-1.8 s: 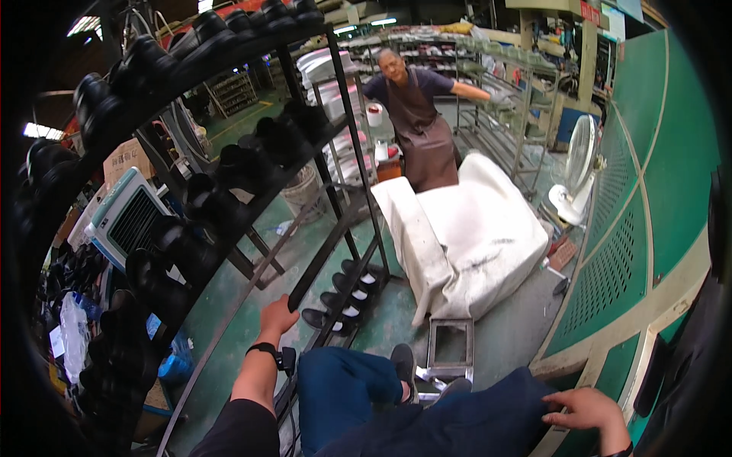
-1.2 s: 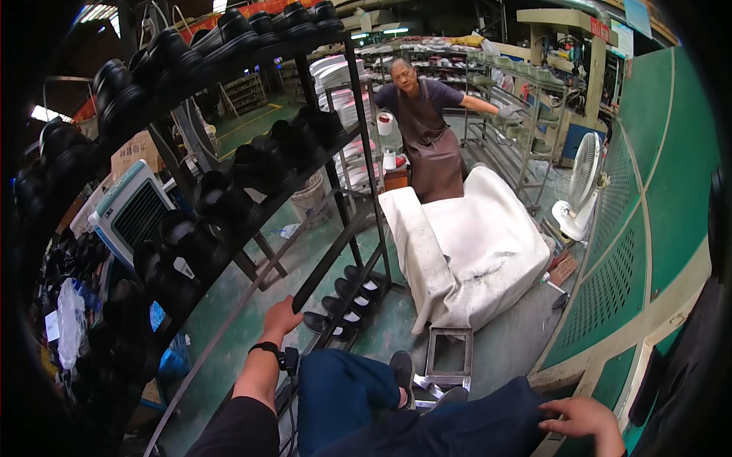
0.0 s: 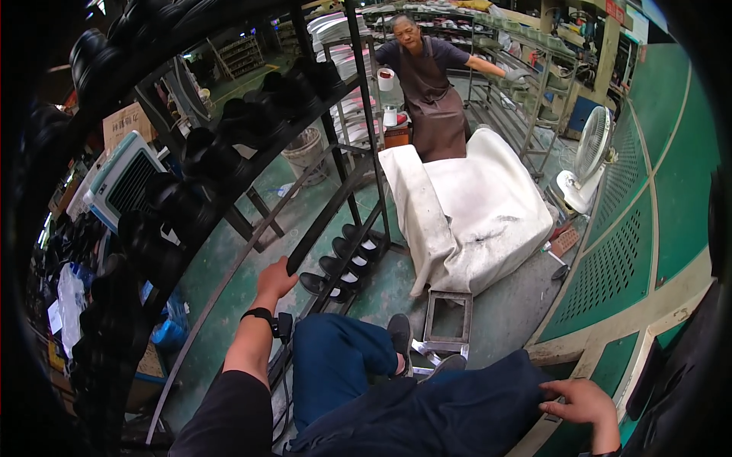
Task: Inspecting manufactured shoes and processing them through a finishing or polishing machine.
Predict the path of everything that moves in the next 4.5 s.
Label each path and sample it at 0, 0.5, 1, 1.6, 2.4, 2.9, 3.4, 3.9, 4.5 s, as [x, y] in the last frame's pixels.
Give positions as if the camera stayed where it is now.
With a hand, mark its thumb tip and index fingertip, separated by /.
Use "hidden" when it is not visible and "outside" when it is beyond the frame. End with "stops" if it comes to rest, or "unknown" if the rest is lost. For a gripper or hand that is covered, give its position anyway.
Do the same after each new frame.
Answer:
left hand: [294, 277]/[285, 265] [294, 277]/[285, 266] [293, 277]/[286, 266] [293, 277]/[286, 266] [298, 277]/[293, 264] [297, 271]/[290, 258] [276, 295]/[273, 276] [275, 299]/[268, 291] [283, 304]/[276, 289]
right hand: [544, 408]/[545, 388] [542, 409]/[545, 388] [541, 410]/[545, 389] [541, 410]/[544, 389] [556, 388]/[557, 370] [670, 383]/[672, 365] unknown

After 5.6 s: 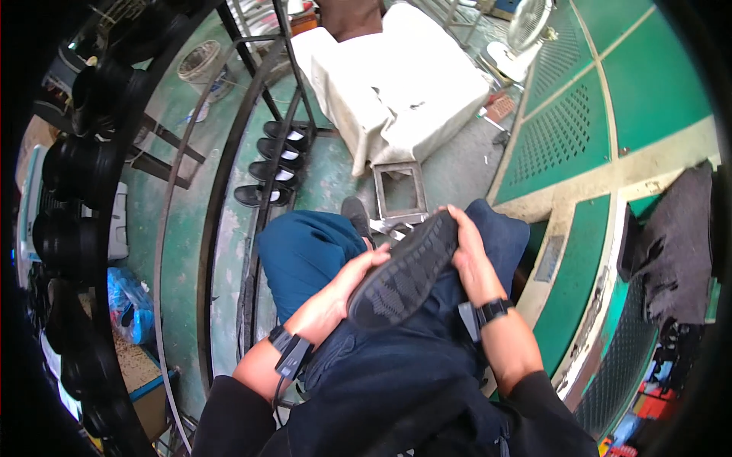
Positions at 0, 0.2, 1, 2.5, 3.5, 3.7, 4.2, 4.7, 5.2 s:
black shoe: [404, 272] [403, 283] [389, 299] [414, 255] [298, 225] [218, 218] [242, 269] [298, 276] [240, 229]
green plastic shoe last: hidden hidden hidden hidden [418, 222] [400, 214] [367, 52] stops
left hand: [384, 258]/[393, 244] [384, 268]/[374, 252] [408, 219]/[422, 220] [362, 244]/[413, 216] [288, 343]/[318, 232] [225, 325]/[243, 221] [253, 319]/[206, 275] [303, 269]/[305, 270] [306, 253]/[305, 250]
right hand: [448, 206]/[438, 209] [436, 211]/[424, 214] [413, 225]/[402, 230] [479, 179]/[445, 176] [460, 249]/[416, 252] [450, 251]/[399, 245] [299, 200]/[278, 215] [392, 207]/[378, 204] [452, 211]/[440, 210]

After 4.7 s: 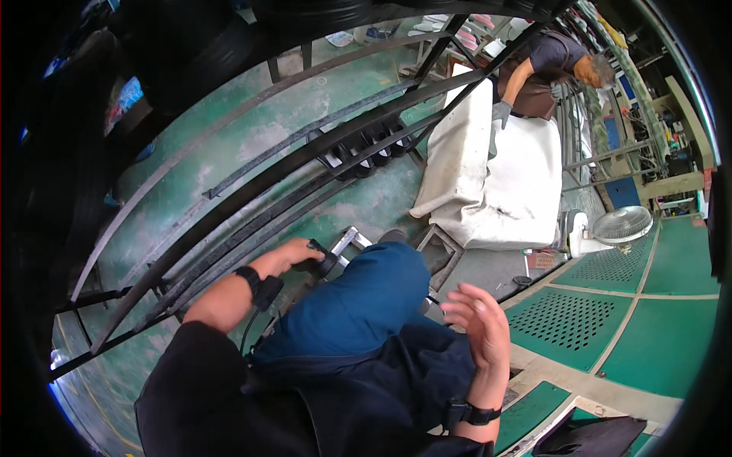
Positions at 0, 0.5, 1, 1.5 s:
black shoe: [318, 259] [295, 167] hidden hidden
left hand: [323, 254]/[321, 255] [329, 239]/[328, 235] [365, 142]/[373, 110] [329, 125]/[329, 106]
right hand: [476, 306]/[460, 288] [493, 333]/[482, 322] [599, 389]/[590, 371] outside

